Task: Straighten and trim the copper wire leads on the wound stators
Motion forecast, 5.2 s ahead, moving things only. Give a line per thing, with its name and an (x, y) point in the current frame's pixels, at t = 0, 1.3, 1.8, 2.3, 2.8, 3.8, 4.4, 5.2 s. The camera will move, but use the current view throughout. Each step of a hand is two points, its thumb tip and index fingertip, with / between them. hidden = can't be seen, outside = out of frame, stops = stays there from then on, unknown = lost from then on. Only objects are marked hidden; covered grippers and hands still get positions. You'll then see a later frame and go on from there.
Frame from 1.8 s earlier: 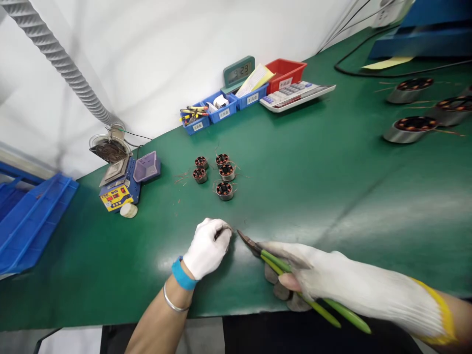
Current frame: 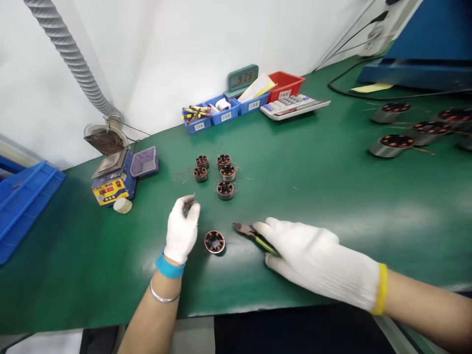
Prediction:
green-handled cutting pliers: (260, 239) (298, 199) stops
copper-wound stator: (226, 190) (226, 190) (197, 195) (227, 217) (241, 227) stops
copper-wound stator: (227, 174) (227, 174) (219, 177) (216, 184) stops
left hand: (196, 204)/(195, 200) (230, 205)/(204, 180) (210, 193)/(186, 179) (235, 223)/(217, 192) (256, 242)/(236, 199) (246, 239)/(237, 198) (225, 236)/(207, 214) (249, 238)/(238, 231)
right hand: (267, 253)/(253, 232) (247, 184)/(245, 169) (228, 210)/(224, 186) (273, 226)/(262, 213) (255, 233)/(236, 203) (252, 222)/(261, 231) (261, 229)/(263, 237) (246, 212)/(245, 219)

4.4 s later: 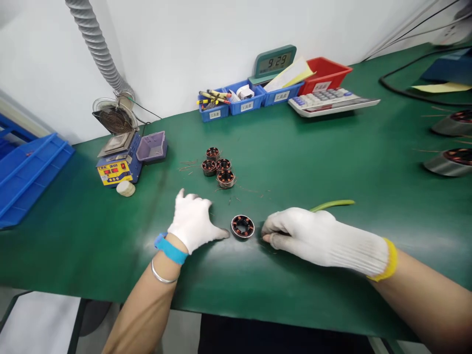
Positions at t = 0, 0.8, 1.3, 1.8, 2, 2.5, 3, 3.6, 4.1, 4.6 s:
left hand: (227, 234)/(211, 208) (254, 241)/(242, 232) (254, 238)/(232, 224) (250, 231)/(232, 223) (247, 231)/(232, 223) (251, 237)/(235, 217) (254, 237)/(234, 221) (251, 237)/(235, 219) (251, 235)/(240, 205) (241, 214)/(246, 209)
right hand: (268, 234)/(269, 243) (255, 213)/(252, 220) (263, 228)/(257, 220) (266, 229)/(257, 231) (264, 233)/(257, 237) (266, 228)/(258, 215) (256, 225)/(243, 207) (265, 215)/(251, 195) (262, 211)/(250, 195) (257, 207)/(246, 195)

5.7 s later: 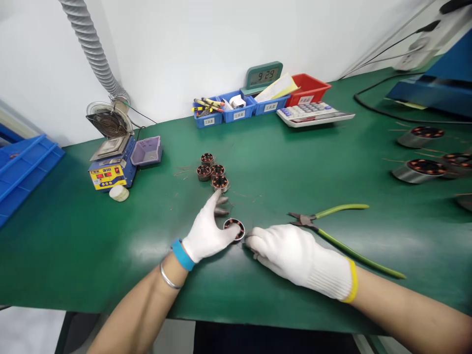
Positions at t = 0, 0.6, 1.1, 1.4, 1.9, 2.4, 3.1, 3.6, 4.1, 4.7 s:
copper-wound stator: (234, 230) (236, 231) (237, 228) (236, 228) (237, 232) (246, 231) (253, 241) (251, 241) (253, 254) (234, 233)
left hand: (237, 227)/(225, 191) (243, 246)/(238, 199) (246, 241)/(238, 196) (248, 242)/(236, 196) (222, 199)/(225, 198) (255, 265)/(251, 225) (253, 234)/(250, 236) (245, 229)/(238, 238) (261, 266)/(239, 263) (237, 245)/(232, 197)
right hand: (257, 245)/(259, 249) (251, 235)/(245, 222) (265, 239)/(256, 222) (253, 229)/(247, 231) (254, 233)/(249, 238) (263, 241)/(264, 248) (268, 241)/(273, 247) (267, 246)/(274, 249) (266, 246)/(269, 251) (272, 252)/(257, 238)

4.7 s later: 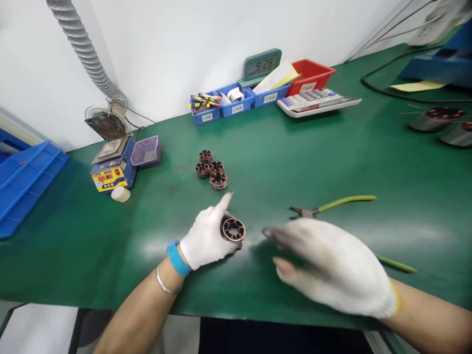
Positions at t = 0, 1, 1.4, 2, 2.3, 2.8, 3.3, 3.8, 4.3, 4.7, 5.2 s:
copper-wound stator: (233, 230) (236, 233) (237, 237) (240, 238) (239, 237) (243, 238) (254, 254) (251, 251) (245, 260) (243, 236) (240, 233)
left hand: (237, 242)/(230, 194) (246, 247)/(230, 196) (243, 247)/(247, 220) (252, 249)/(239, 238) (251, 246)/(236, 237) (244, 237)/(232, 204) (244, 250)/(227, 251) (242, 249)/(230, 256) (226, 214)/(227, 230) (252, 247)/(248, 239) (242, 243)/(242, 240)
right hand: (269, 247)/(255, 234) (271, 229)/(261, 233) (279, 257)/(266, 253) (257, 238)/(266, 247) (259, 243)/(265, 248) (259, 237)/(262, 247) (261, 243)/(271, 246) (267, 244)/(268, 248) (270, 255)/(264, 256) (269, 238)/(270, 246) (263, 249)/(263, 252)

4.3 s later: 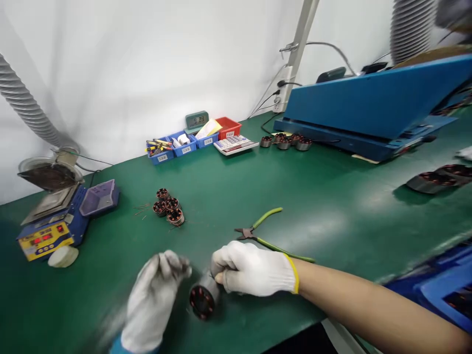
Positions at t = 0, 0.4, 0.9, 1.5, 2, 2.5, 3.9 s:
copper-wound stator: (204, 297) (202, 270) (200, 267) (203, 270) (198, 278) (197, 277) (200, 280)
left hand: (177, 255)/(182, 270) (210, 280)/(205, 272) (203, 279)/(203, 274) (214, 275)/(197, 244) (199, 289)/(200, 241) (203, 283)/(202, 273) (210, 289)/(202, 277)
right hand: (223, 283)/(219, 286) (222, 265)/(225, 274) (221, 278)/(222, 281) (210, 257)/(212, 264) (213, 258)/(218, 264) (211, 271)/(215, 271) (214, 271)/(216, 274)

